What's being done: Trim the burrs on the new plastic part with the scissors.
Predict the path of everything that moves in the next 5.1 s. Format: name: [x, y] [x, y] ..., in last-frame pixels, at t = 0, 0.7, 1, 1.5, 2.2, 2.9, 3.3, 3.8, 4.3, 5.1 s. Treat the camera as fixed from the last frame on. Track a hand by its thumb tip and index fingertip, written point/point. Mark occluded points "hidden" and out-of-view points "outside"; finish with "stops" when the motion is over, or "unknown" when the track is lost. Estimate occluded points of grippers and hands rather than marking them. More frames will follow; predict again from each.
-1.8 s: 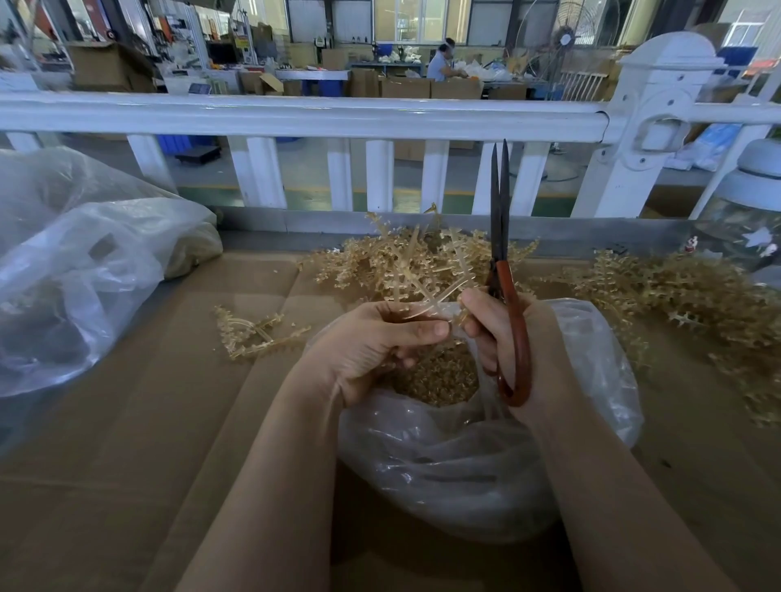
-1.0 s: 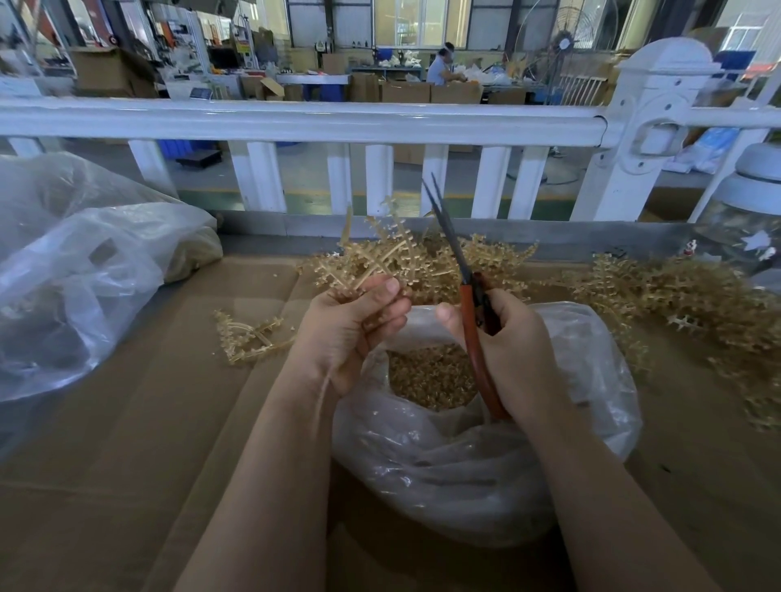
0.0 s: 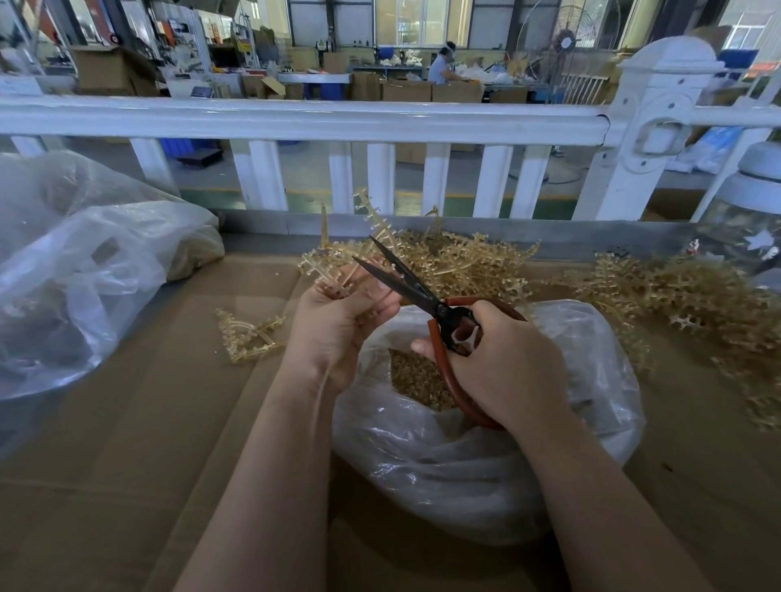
gold plastic sprig: [353, 259] [352, 259] [353, 260] [355, 261] [358, 265] [365, 269] [364, 270] [363, 269] [360, 279] [380, 273]
left hand: [387, 288]/[386, 278] [391, 286]/[389, 276] [395, 293]/[394, 280] [400, 295]/[399, 283] [401, 309]/[402, 300] [399, 290]/[402, 288] [391, 293]/[391, 288] [393, 291]/[392, 289] [378, 269]/[381, 272] [389, 290]/[389, 287]
right hand: [414, 338]/[455, 335] [411, 337]/[459, 344] [415, 336]/[457, 335] [415, 340]/[457, 344] [414, 334]/[458, 336] [424, 331]/[463, 333] [418, 331]/[470, 342] [416, 335]/[470, 348] [416, 336]/[465, 349] [420, 336]/[457, 331]

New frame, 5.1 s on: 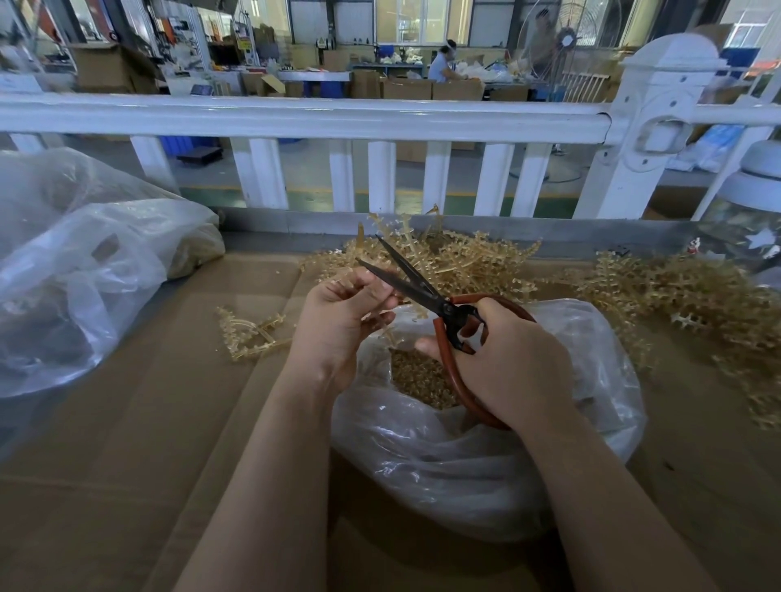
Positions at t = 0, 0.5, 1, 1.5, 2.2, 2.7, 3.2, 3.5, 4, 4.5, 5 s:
red-handled scissors: [449, 311] [450, 308] [449, 308] [450, 307] [451, 307] [451, 308] [449, 309] [451, 306] [473, 283] [468, 284] [458, 294]
gold plastic sprig: [381, 271] [389, 274] [392, 277] [394, 280] [392, 276] [399, 282] [399, 282] [399, 284] [433, 300] [441, 305] [422, 296]
left hand: [390, 288]/[390, 285] [397, 290]/[399, 298] [399, 285]/[400, 294] [407, 293]/[406, 298] [393, 286]/[393, 290] [403, 290]/[411, 294] [398, 291]/[400, 288] [384, 284]/[387, 290] [424, 316]/[434, 310] [436, 323]/[443, 326] [411, 289]/[418, 295]
right hand: [422, 334]/[459, 329] [419, 333]/[469, 333] [416, 327]/[475, 339] [420, 328]/[471, 334] [420, 329]/[469, 339] [422, 329]/[470, 338] [421, 331]/[465, 340] [424, 328]/[466, 336] [451, 299]/[461, 318] [447, 307]/[460, 325] [433, 312]/[445, 326]

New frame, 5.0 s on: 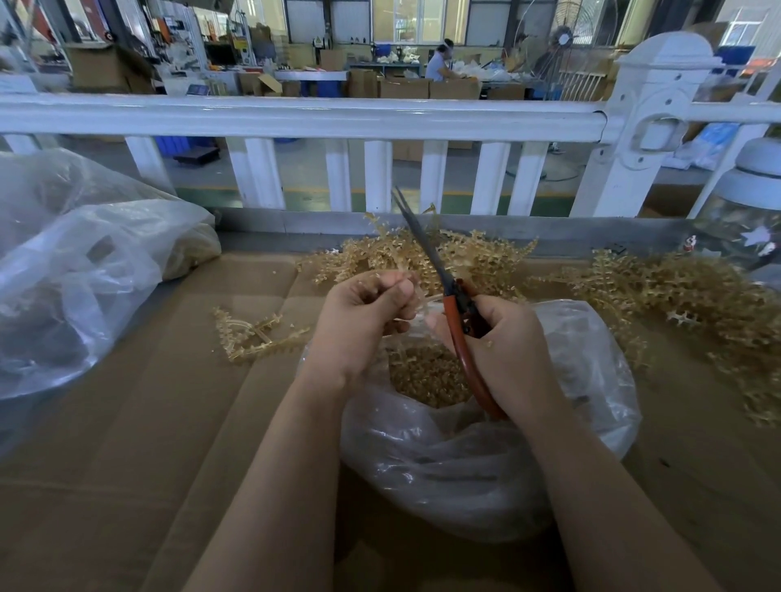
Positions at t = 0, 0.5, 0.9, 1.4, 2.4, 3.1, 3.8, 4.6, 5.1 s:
red-handled scissors: [454, 293] [484, 277] [480, 274] [448, 299] [442, 311] [443, 311] [444, 312] [442, 311] [454, 295]
gold plastic sprig: [417, 295] [437, 282] [419, 286] [386, 260] [373, 259] [375, 264] [380, 263] [380, 266] [412, 286]
left hand: [407, 288]/[414, 294] [454, 327]/[454, 327] [414, 289]/[430, 291] [399, 289]/[404, 265] [385, 288]/[385, 276] [388, 294]/[398, 289] [389, 298]/[395, 299] [392, 298]/[400, 296] [419, 307]/[426, 305]
right hand: [429, 311]/[441, 325] [452, 294]/[456, 308] [451, 292]/[468, 319] [418, 324]/[456, 336] [415, 335]/[455, 336] [414, 333]/[460, 336] [415, 334]/[458, 333] [416, 333]/[462, 345] [433, 309]/[460, 339]

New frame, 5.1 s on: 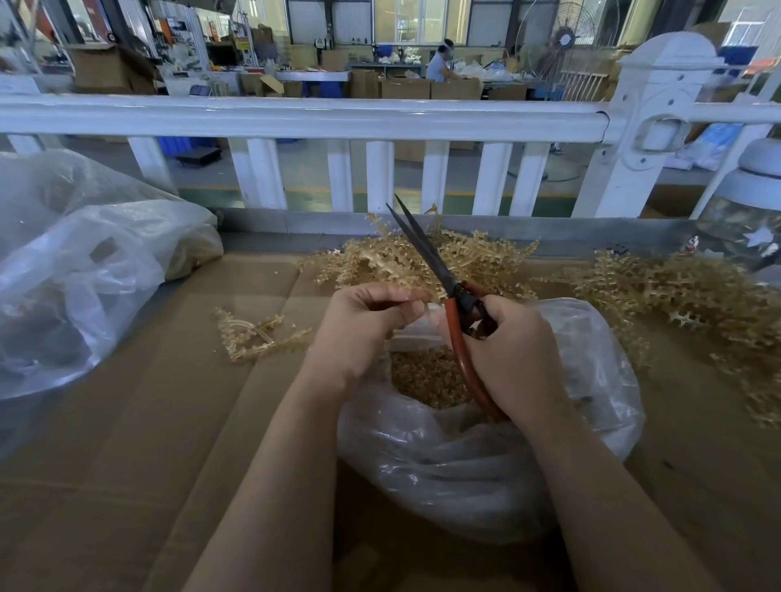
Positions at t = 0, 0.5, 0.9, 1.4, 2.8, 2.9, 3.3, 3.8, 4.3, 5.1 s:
red-handled scissors: [456, 295] [455, 286] [453, 292] [450, 305] stops
gold plastic sprig: [415, 287] [417, 284] [404, 278] [394, 268] [379, 271] [383, 273] [410, 273] [411, 262] [412, 271] [412, 261]
left hand: [422, 308]/[429, 306] [431, 306]/[430, 304] [414, 285]/[416, 298] [395, 279]/[405, 286] [374, 263]/[387, 270] [376, 264]/[392, 271] [405, 281]/[402, 283] [399, 284]/[396, 278] [402, 292]/[407, 291] [405, 296]/[402, 291]
right hand: [436, 310]/[463, 340] [435, 310]/[444, 323] [430, 312]/[446, 324] [421, 330]/[464, 324] [417, 330]/[467, 341] [418, 330]/[466, 340] [426, 324]/[474, 342] [422, 327]/[467, 336] stops

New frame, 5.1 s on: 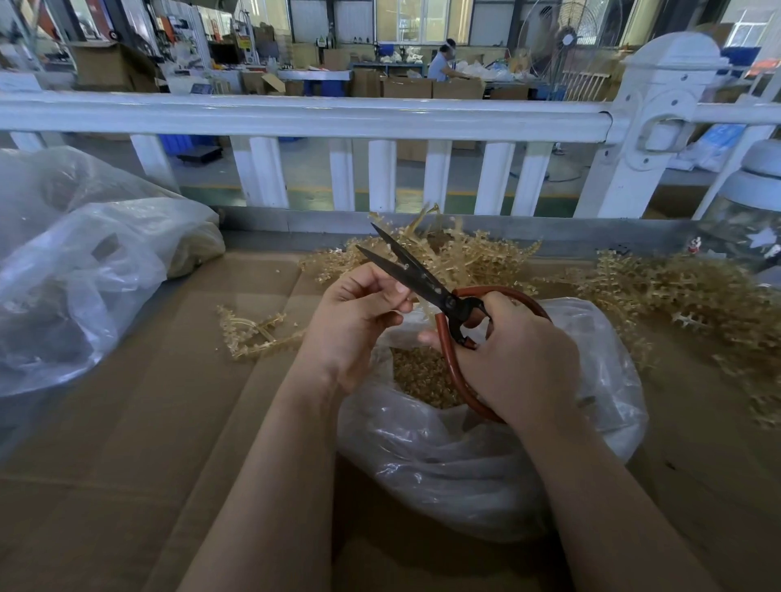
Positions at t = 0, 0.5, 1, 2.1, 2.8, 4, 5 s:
red-handled scissors: [453, 305] [453, 306] [453, 307] [448, 305] [458, 297] [508, 270] [464, 297]
gold plastic sprig: [415, 260] [409, 272] [408, 281] [408, 285] [408, 280] [395, 244] [426, 298]
left hand: [408, 295]/[405, 290] [398, 282]/[401, 278] [386, 270]/[391, 276] [392, 275]/[399, 276] [386, 271]/[394, 265] [394, 268]/[405, 279] [427, 314]/[432, 303]
right hand: [422, 326]/[474, 333] [424, 326]/[478, 342] [423, 327]/[475, 340] [420, 336]/[466, 341] [434, 318]/[448, 333] [472, 284]/[478, 301] [439, 315]/[469, 327]

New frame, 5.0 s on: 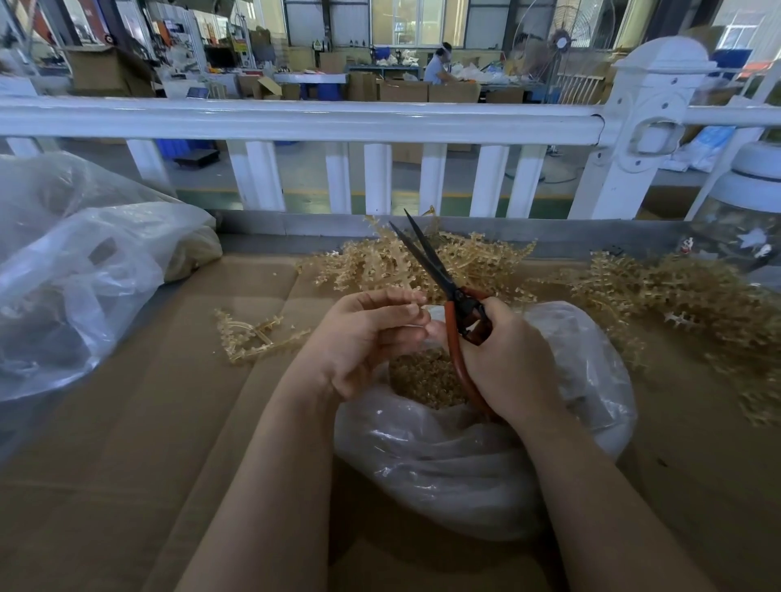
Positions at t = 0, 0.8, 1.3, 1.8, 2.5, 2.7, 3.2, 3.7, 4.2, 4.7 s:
red-handled scissors: [458, 299] [450, 306] [447, 311] [445, 310] [444, 308] [445, 307] [446, 305] [446, 304] [449, 304] [445, 309]
gold plastic sprig: [420, 300] [384, 255] [381, 255] [382, 255] [378, 253] [379, 253] [388, 255] [394, 262] [379, 276] [387, 280]
left hand: [421, 316]/[425, 305] [397, 286]/[397, 281] [398, 289]/[409, 281] [401, 288]/[408, 282] [400, 285]/[407, 280] [403, 289]/[413, 284] [407, 293]/[412, 288] [412, 298]/[415, 296] [368, 265]/[352, 271] [385, 278]/[377, 264]
right hand: [433, 317]/[463, 328] [421, 335]/[452, 318] [417, 340]/[452, 324] [419, 340]/[458, 337] [418, 339]/[461, 341] [417, 336]/[456, 332] [417, 333]/[460, 338] [419, 333]/[463, 332] [421, 332]/[466, 339] [418, 339]/[457, 339]

